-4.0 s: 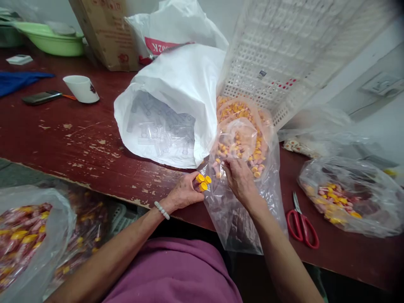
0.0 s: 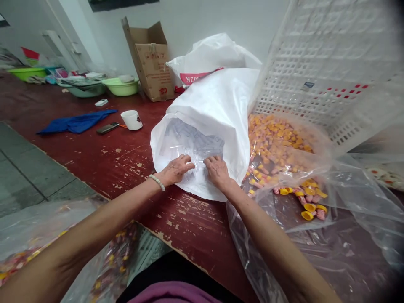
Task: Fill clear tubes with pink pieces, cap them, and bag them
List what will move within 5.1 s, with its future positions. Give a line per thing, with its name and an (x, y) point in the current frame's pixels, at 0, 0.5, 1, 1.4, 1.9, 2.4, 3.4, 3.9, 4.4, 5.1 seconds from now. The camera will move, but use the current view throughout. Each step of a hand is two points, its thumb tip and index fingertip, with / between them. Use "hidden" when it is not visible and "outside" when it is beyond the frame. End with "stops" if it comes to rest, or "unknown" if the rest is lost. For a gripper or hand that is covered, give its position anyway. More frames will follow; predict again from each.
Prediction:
bunch of clear tubes: hidden hidden hidden hidden hidden hidden (198, 178) (202, 178) (202, 183) (201, 191)
left hand: (181, 168)/(193, 168) (180, 173)/(190, 172) (194, 173)/(183, 175) (180, 175)/(184, 167) (188, 168)/(194, 169) (185, 173)/(189, 168) (199, 193)/(198, 167) (201, 190)/(199, 162) (207, 197)/(206, 175) (211, 201)/(209, 188)
right hand: (210, 167)/(204, 164) (209, 168)/(208, 160) (207, 175)/(205, 169) (214, 182)/(210, 176) (225, 171)/(225, 168) (213, 175)/(208, 172) (197, 178)/(201, 170) (202, 178)/(205, 167) (197, 187)/(207, 172) (289, 207)/(282, 198)

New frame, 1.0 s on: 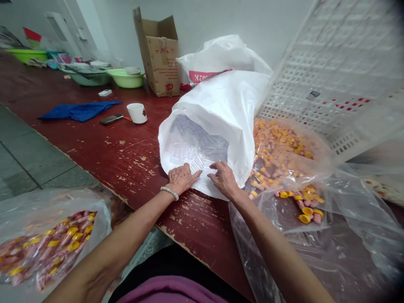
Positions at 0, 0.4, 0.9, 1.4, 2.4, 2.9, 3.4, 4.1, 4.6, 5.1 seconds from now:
bunch of clear tubes: hidden hidden hidden hidden (204, 175) (208, 176) (208, 180) (207, 188) (208, 201) (221, 215)
left hand: (200, 171)/(188, 172) (186, 172)/(189, 164) (193, 165)/(199, 167) (191, 170)/(195, 165) (204, 190)/(204, 165) (207, 187)/(205, 160) (213, 195)/(212, 173) (215, 198)/(214, 186) (212, 209)/(214, 197) (224, 226)/(228, 213)
right hand: (212, 174)/(211, 167) (219, 180)/(215, 175) (231, 170)/(230, 168) (217, 173)/(212, 171) (203, 176)/(207, 168) (208, 176)/(210, 166) (203, 184)/(213, 170) (293, 209)/(286, 200) (280, 207)/(276, 203) (248, 223)/(247, 217)

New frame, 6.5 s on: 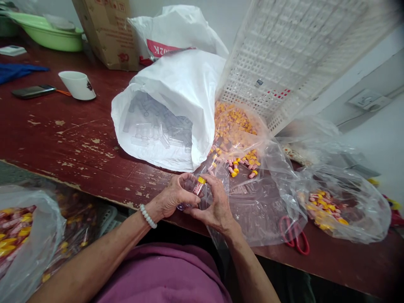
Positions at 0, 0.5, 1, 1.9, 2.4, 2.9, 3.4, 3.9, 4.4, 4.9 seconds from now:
bunch of clear tubes: (191, 187) (194, 189) (188, 179) (194, 187) (190, 181) (197, 187) (200, 190) (195, 183) (201, 186) (202, 189)
pink piece with yellow cap: hidden hidden hidden hidden hidden (249, 167) (206, 183) hidden hidden hidden
pink piece with yellow cap: hidden hidden hidden hidden hidden hidden hidden hidden (218, 180) (206, 183)
left hand: (198, 201)/(199, 186) (198, 201)/(199, 186) (199, 190)/(193, 176) (201, 201)/(201, 184) (200, 192)/(193, 177) (200, 196)/(201, 180) (205, 203)/(207, 183) (195, 194)/(198, 176) (203, 201)/(205, 179) (203, 202)/(206, 178)
right hand: (188, 209)/(201, 178) (186, 210)/(200, 185) (230, 172)/(230, 169) (187, 213)/(196, 186) (249, 170)/(252, 167) (244, 167)/(246, 168) (209, 189)/(207, 184) (233, 167)/(237, 165) (224, 181)/(222, 173) (192, 208)/(196, 189)

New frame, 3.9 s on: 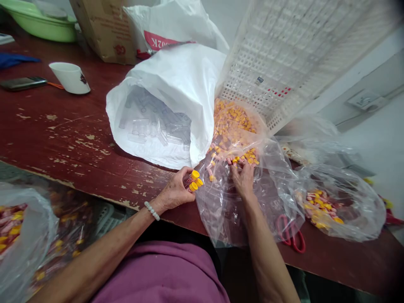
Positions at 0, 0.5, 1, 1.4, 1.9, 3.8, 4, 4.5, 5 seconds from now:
bunch of clear tubes: (193, 181) (199, 185) (200, 188) (190, 183) (190, 194) hidden hidden hidden hidden
pink piece with yellow cap: hidden (216, 179) (204, 182) hidden hidden hidden hidden hidden hidden
left hand: (193, 192)/(196, 174) (201, 200)/(203, 178) (201, 201)/(205, 177) (197, 200)/(199, 177) (196, 205)/(201, 192) outside outside (131, 140)/(141, 139) (118, 123)/(131, 123)
right hand: (232, 166)/(236, 163) (222, 180)/(221, 172) (190, 207)/(194, 188) (186, 213)/(208, 166) (182, 212)/(189, 180) (169, 189)/(164, 177) (172, 153)/(171, 146) (165, 143)/(162, 138) (177, 138)/(174, 135)

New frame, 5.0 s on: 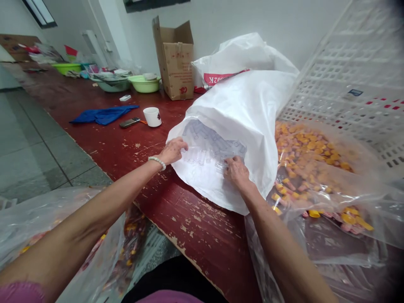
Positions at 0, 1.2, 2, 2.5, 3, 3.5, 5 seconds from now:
bunch of clear tubes: hidden (213, 186) (209, 204) (211, 208) (220, 219) (230, 233) (229, 237)
pink piece with yellow cap: hidden hidden hidden hidden hidden (323, 244) (240, 232)
left hand: (178, 152)/(187, 152) (221, 200)/(221, 176) (226, 217)/(221, 204) (228, 224)/(221, 204) (235, 236)/(229, 215) (241, 253)/(240, 232) (243, 258)/(239, 238)
right hand: (229, 169)/(225, 165) (204, 189)/(212, 174) (271, 226)/(275, 217) (278, 223)/(276, 209) (310, 252)/(315, 244) (323, 248)/(320, 237) (280, 218)/(273, 214)

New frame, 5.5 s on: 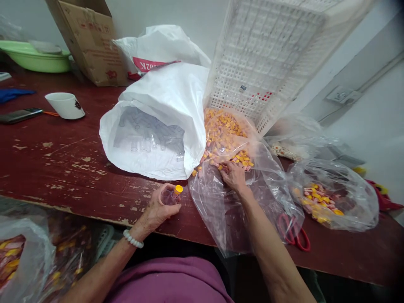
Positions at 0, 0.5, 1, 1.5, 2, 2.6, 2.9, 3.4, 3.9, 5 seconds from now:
bunch of clear tubes: (172, 195) (184, 199) (189, 202) (185, 199) (187, 197) (188, 202) (184, 196) (186, 196) (188, 203) (75, 237)
pink piece with yellow cap: (179, 189) (191, 194) (191, 194) (185, 192) (185, 191) hidden hidden hidden hidden hidden
pink piece with yellow cap: hidden (212, 180) (197, 200) (193, 195) (194, 194) hidden hidden hidden hidden hidden
pink piece with yellow cap: hidden hidden hidden hidden (214, 187) (190, 201) hidden hidden hidden hidden
pink piece with yellow cap: hidden hidden hidden hidden hidden hidden hidden (232, 164) (192, 201) hidden
left hand: (181, 204)/(179, 193) (188, 208)/(190, 196) (193, 213)/(194, 204) (187, 209)/(190, 200) (192, 211)/(193, 198) (193, 216)/(194, 205) (192, 210)/(190, 201) (191, 209)/(190, 198) (189, 212)/(191, 206) (93, 254)/(90, 244)
right hand: (223, 170)/(222, 165) (215, 179)/(215, 175) (197, 202)/(193, 196) (228, 172)/(228, 168) (217, 185)/(213, 183) (209, 211)/(193, 202) (231, 172)/(230, 170) (228, 166)/(229, 167) (195, 200)/(191, 187) (110, 273)/(115, 212)

